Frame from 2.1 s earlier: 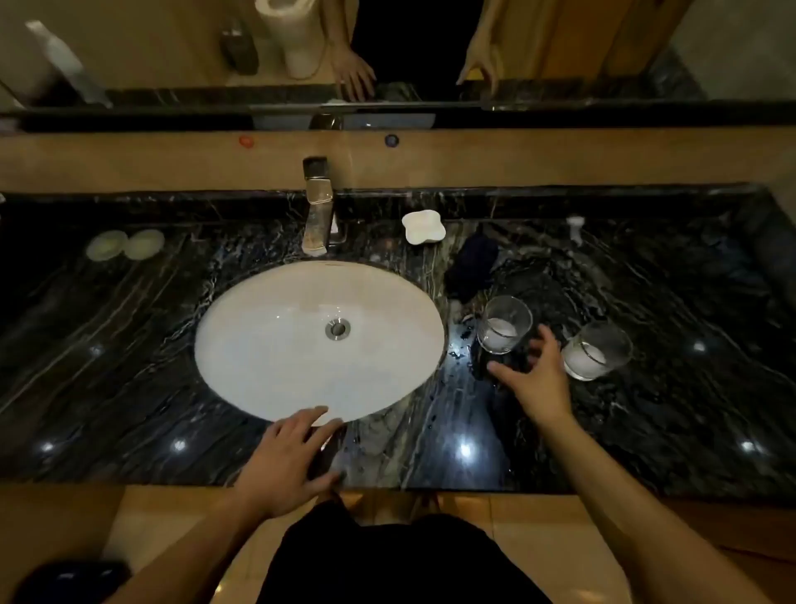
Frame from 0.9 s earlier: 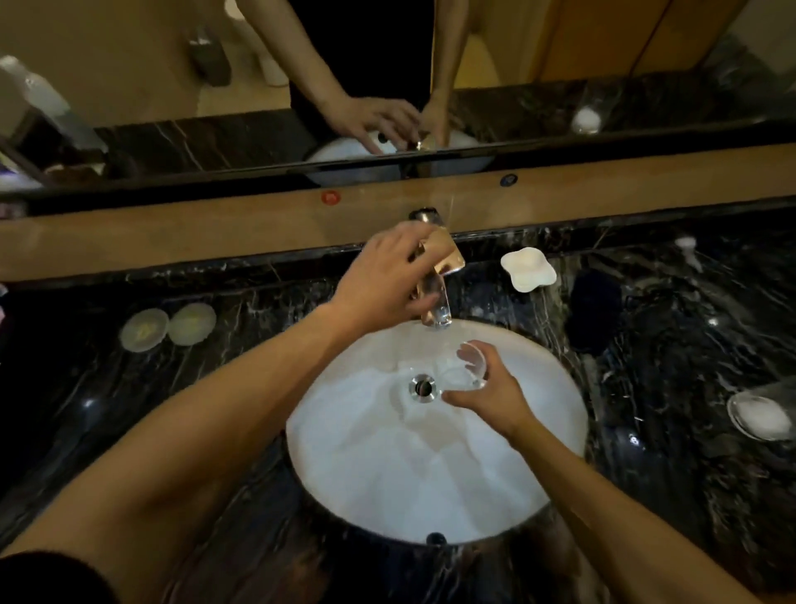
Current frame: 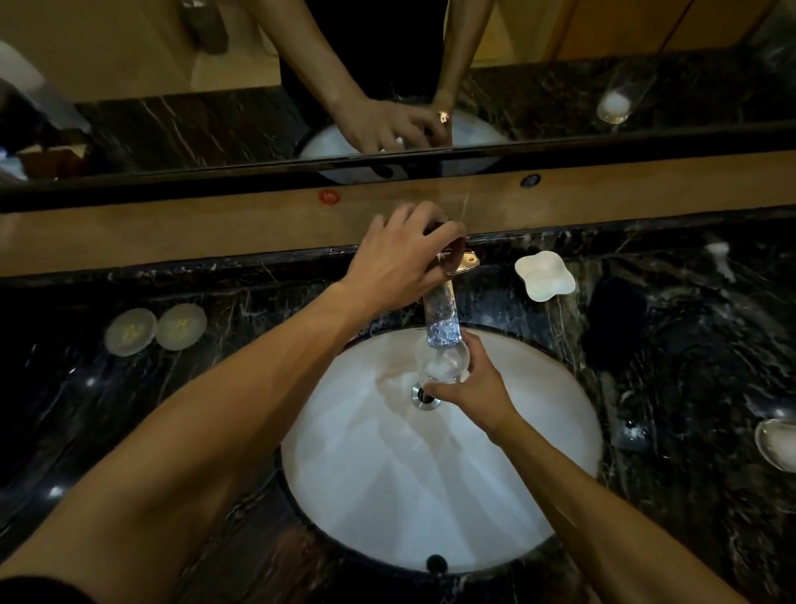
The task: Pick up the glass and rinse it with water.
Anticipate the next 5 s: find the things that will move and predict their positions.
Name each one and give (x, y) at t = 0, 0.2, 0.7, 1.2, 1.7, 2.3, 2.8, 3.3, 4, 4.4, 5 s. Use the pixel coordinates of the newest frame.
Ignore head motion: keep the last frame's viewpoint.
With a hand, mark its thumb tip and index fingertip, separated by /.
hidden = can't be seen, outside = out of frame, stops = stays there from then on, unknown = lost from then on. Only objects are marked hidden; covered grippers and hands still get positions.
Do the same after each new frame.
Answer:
clear drinking glass: (443, 362) (446, 365) (442, 379) (446, 371) (440, 357) (439, 365) (471, 433) (453, 414) (435, 381) (448, 373) (448, 365)
left hand: (453, 262)/(454, 227) (406, 277)/(397, 227) (283, 417)/(249, 385) (277, 416)/(249, 387) stops
right hand: (425, 386)/(446, 333) (429, 390)/(452, 336) (423, 398)/(441, 349) (427, 387)/(449, 343) (420, 378)/(449, 333) (423, 381)/(452, 334) (448, 432)/(473, 403) (436, 410)/(451, 399) (418, 400)/(442, 352) (429, 391)/(454, 340) (427, 387)/(454, 335)

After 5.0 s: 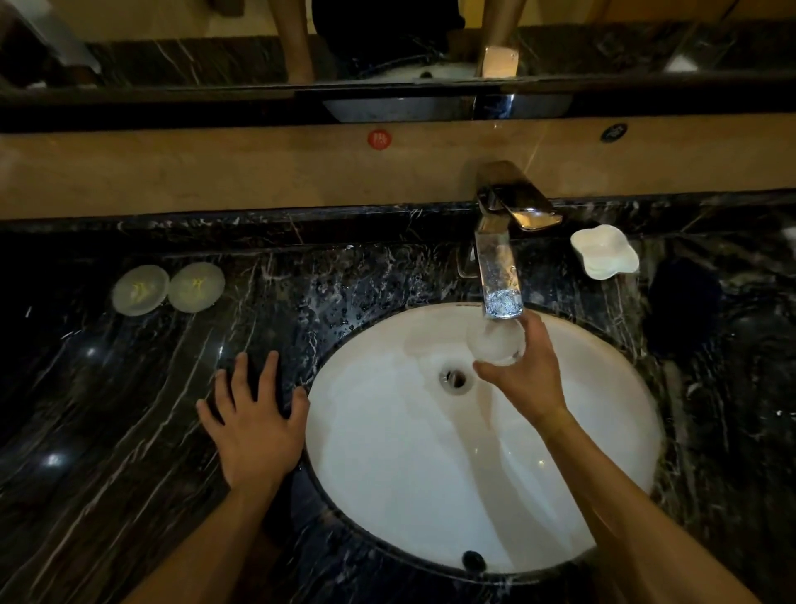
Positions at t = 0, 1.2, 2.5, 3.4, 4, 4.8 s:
clear drinking glass: (498, 342) (491, 346) (497, 408) (480, 330) (498, 364) (496, 344)
right hand: (471, 366)/(504, 311) (464, 373)/(492, 318) (489, 366)/(480, 398) (494, 309)/(477, 322) (511, 328)/(462, 348) (466, 365)/(499, 314)

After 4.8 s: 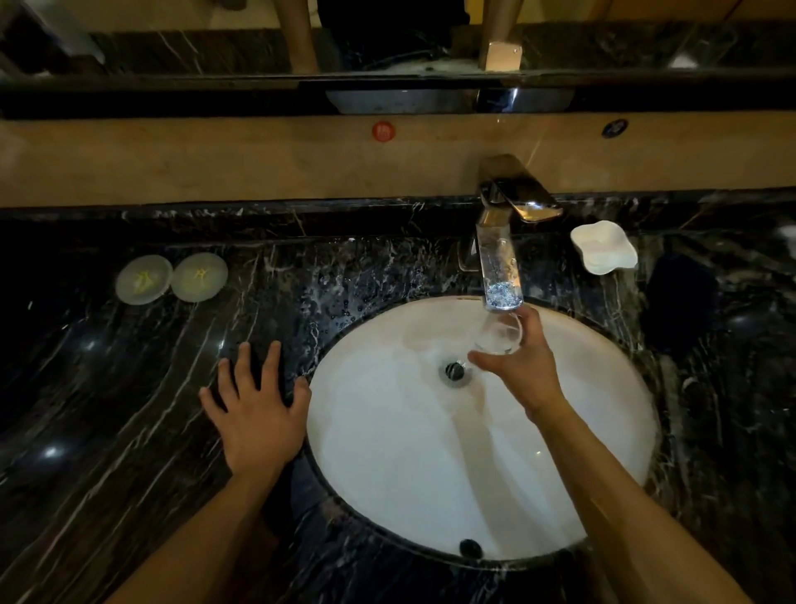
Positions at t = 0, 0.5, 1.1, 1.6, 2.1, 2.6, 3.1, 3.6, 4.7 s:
clear drinking glass: (495, 336) (485, 351) (483, 346) (483, 358) (479, 351) (478, 363) (481, 345) (510, 341) (524, 422)
left hand: (299, 382)/(271, 349) (299, 381)/(270, 348) (300, 382)/(270, 348) (300, 381)/(270, 347) (300, 381)/(271, 347) (299, 381)/(270, 348) (299, 381)/(271, 348) (300, 380)/(271, 348) (343, 361)/(324, 320)
right hand: (466, 356)/(498, 307) (464, 370)/(492, 316) (458, 368)/(488, 317) (466, 374)/(490, 326) (459, 376)/(480, 322) (472, 347)/(478, 344) (495, 322)/(466, 356) (518, 317)/(470, 324) (500, 446)/(524, 394)

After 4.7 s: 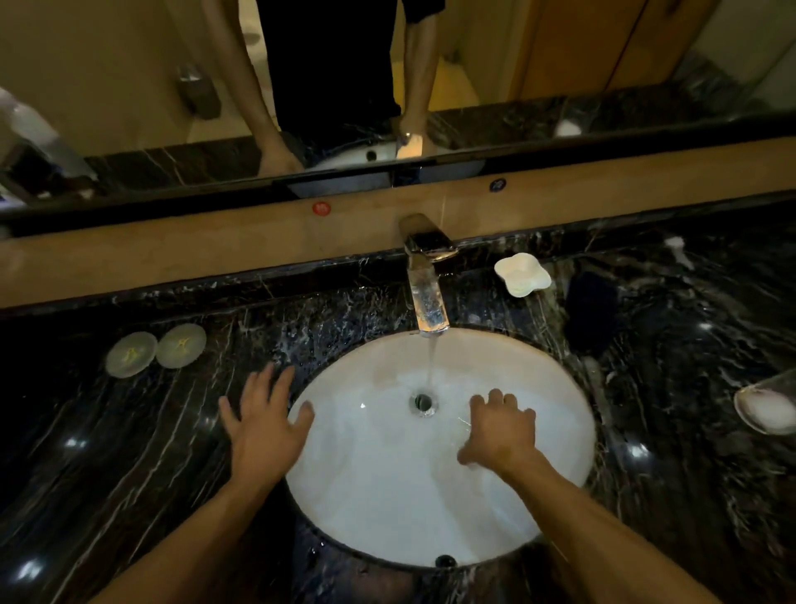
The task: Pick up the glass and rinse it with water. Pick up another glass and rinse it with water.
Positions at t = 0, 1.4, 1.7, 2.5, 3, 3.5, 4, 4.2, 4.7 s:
clear drinking glass: (483, 436) (663, 368) (671, 370) stops
clear drinking glass: (770, 406) (770, 406) (770, 406) (776, 399) (640, 453) (445, 376) (434, 351) (432, 350) (442, 358)
left hand: (309, 398)/(291, 366) (672, 543)/(656, 473) (689, 568)/(668, 502) (687, 570)/(671, 497) (552, 451)/(547, 434) (445, 302)/(448, 242) (442, 260)/(435, 237) (443, 259)/(436, 236) (270, 415)/(238, 400)
right hand: (459, 458)/(477, 409) (665, 390)/(690, 349) (678, 397)/(712, 338) (765, 415)/outside (635, 497)/(638, 421) (431, 411)/(446, 356) (422, 378)/(438, 326) (419, 376)/(434, 325) (421, 387)/(438, 335)

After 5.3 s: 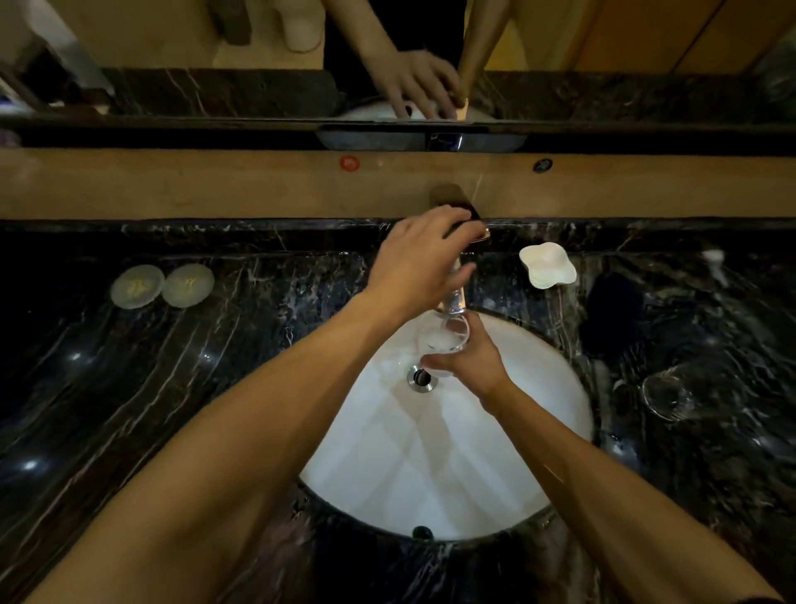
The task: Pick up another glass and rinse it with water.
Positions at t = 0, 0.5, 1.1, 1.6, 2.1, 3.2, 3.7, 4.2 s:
clear drinking glass: (442, 336) (449, 335) (440, 349) (438, 343) (432, 345) (455, 340) (431, 345) (443, 358)
left hand: (464, 265)/(474, 224) (459, 241)/(460, 227) (251, 406)/(212, 382) stops
right hand: (422, 357)/(444, 315) (428, 356)/(453, 308) (421, 362)/(441, 321) (413, 356)/(441, 323) (412, 367)/(442, 323) (455, 319)/(416, 337) (415, 374)/(429, 325) (427, 367)/(441, 331)

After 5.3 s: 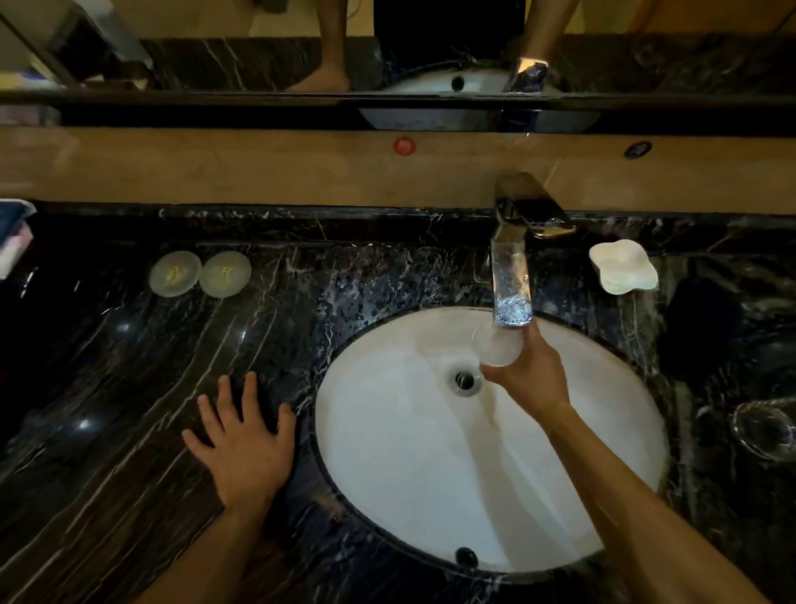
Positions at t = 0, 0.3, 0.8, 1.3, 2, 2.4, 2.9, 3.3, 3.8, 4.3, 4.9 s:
clear drinking glass: (498, 345) (500, 342) (491, 347) (478, 344) (511, 347) (489, 354) (499, 349) (504, 357) (489, 367) (493, 358) (487, 371)
right hand: (477, 365)/(505, 314) (474, 363)/(503, 315) (471, 372)/(495, 323) (486, 328)/(483, 332) (519, 330)/(475, 339) (501, 328)/(460, 335) (496, 320)/(481, 330) (519, 316)/(488, 332) (466, 385)/(487, 341) (472, 380)/(500, 328) (469, 386)/(500, 345)

